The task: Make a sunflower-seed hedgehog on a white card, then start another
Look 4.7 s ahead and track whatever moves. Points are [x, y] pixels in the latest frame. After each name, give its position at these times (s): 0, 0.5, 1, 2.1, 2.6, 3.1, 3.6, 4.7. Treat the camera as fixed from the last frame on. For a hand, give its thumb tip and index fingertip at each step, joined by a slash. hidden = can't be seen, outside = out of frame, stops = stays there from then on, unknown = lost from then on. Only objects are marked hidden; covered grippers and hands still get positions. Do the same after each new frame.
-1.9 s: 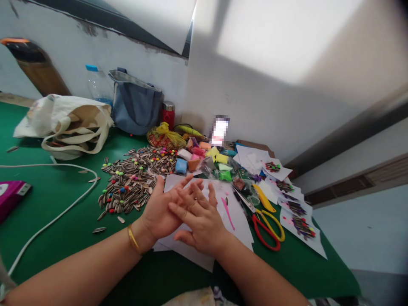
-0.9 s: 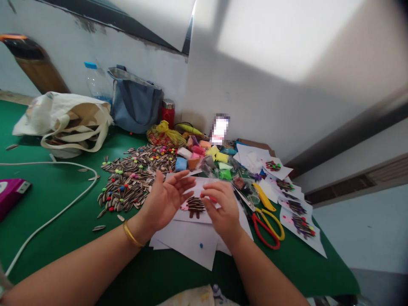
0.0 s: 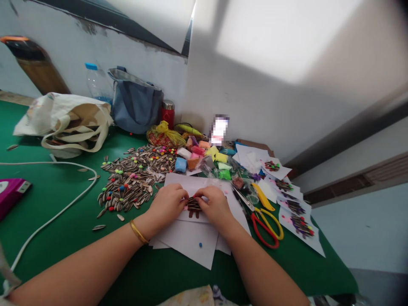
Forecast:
lump of red clay: hidden hidden hidden hidden hidden hidden [211, 198] [187, 183]
left hand: [186, 201]/[187, 201] [186, 200]/[186, 202] [186, 201]/[186, 202] [186, 200]/[185, 202] [186, 201]/[185, 202] [186, 200]/[185, 202] [186, 197]/[187, 198] [187, 182]/[188, 177]
right hand: [198, 198]/[194, 198] [197, 198]/[193, 199] [197, 198]/[192, 199] [197, 199]/[192, 198] [198, 199]/[194, 199] [199, 197]/[195, 197] [212, 200]/[216, 199] [213, 210]/[211, 197]

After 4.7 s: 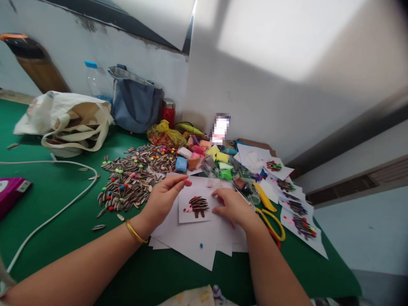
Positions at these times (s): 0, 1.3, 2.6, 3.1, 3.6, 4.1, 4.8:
lump of red clay: [188, 183] [198, 195] [216, 192] [211, 198] [210, 199] hidden hidden
left hand: [187, 182]/[188, 177] [196, 197]/[196, 192] [195, 192]/[193, 191] [190, 185]/[187, 190] [189, 185]/[187, 180] [195, 192]/[194, 191] [201, 198]/[200, 204]
right hand: [214, 211]/[212, 197] [206, 217]/[205, 193] [216, 191]/[213, 186] [211, 201]/[214, 198] [212, 216]/[211, 218] [200, 203]/[197, 197] [202, 198]/[198, 196]

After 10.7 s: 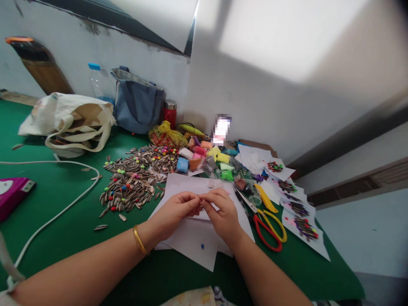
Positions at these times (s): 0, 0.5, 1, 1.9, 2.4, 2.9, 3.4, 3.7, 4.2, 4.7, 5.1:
left hand: [202, 199]/[201, 205] [200, 197]/[201, 204] [201, 198]/[200, 206] [173, 177]/[195, 182] [161, 173]/[187, 175] [162, 174]/[187, 175] [162, 174]/[188, 176] [161, 173]/[187, 174] [163, 173]/[187, 175] [166, 169]/[181, 172] [190, 200]/[192, 202]
right hand: [203, 202]/[198, 198] [205, 201]/[200, 196] [199, 204]/[197, 201] [183, 221]/[173, 213] [172, 249]/[168, 215] [173, 249]/[168, 219] [172, 253]/[168, 215] [182, 229]/[178, 208] [180, 226]/[175, 211] [203, 200]/[200, 198] [202, 202]/[199, 202]

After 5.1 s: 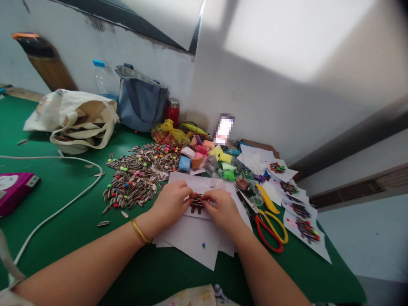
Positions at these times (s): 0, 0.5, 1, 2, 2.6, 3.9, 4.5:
left hand: [192, 199]/[194, 201] [191, 199]/[191, 202] [191, 199]/[190, 202] [191, 199]/[189, 202] [200, 202]/[200, 196] [203, 199]/[198, 199] [198, 190]/[201, 187]
right hand: [204, 200]/[200, 201] [201, 200]/[199, 202] [201, 200]/[198, 203] [203, 198]/[202, 198] [208, 199]/[207, 197] [201, 202]/[199, 203] [214, 196]/[216, 197]

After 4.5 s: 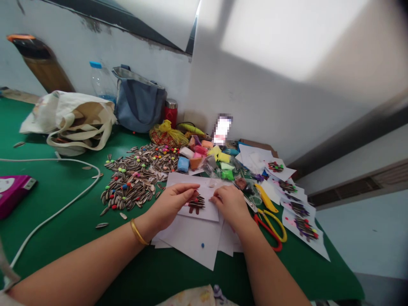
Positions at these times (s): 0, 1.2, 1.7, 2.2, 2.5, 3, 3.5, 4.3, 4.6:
tiny red clay ball: [196, 190] [200, 200] [199, 199] [200, 200] [200, 198] [199, 198] hidden hidden hidden
left hand: [196, 190]/[199, 187] [203, 201]/[200, 208] [202, 198]/[199, 207] [202, 200]/[200, 205] [202, 200]/[200, 205] [204, 198]/[200, 207] [183, 180]/[199, 189] [162, 172]/[188, 174] [162, 172]/[188, 174]
right hand: [213, 196]/[214, 197] [200, 203]/[200, 201] [199, 204]/[198, 200] [202, 202]/[199, 201] [202, 201]/[200, 201] [198, 204]/[197, 199] [187, 217]/[179, 216] [171, 244]/[165, 215] [171, 245]/[165, 216]

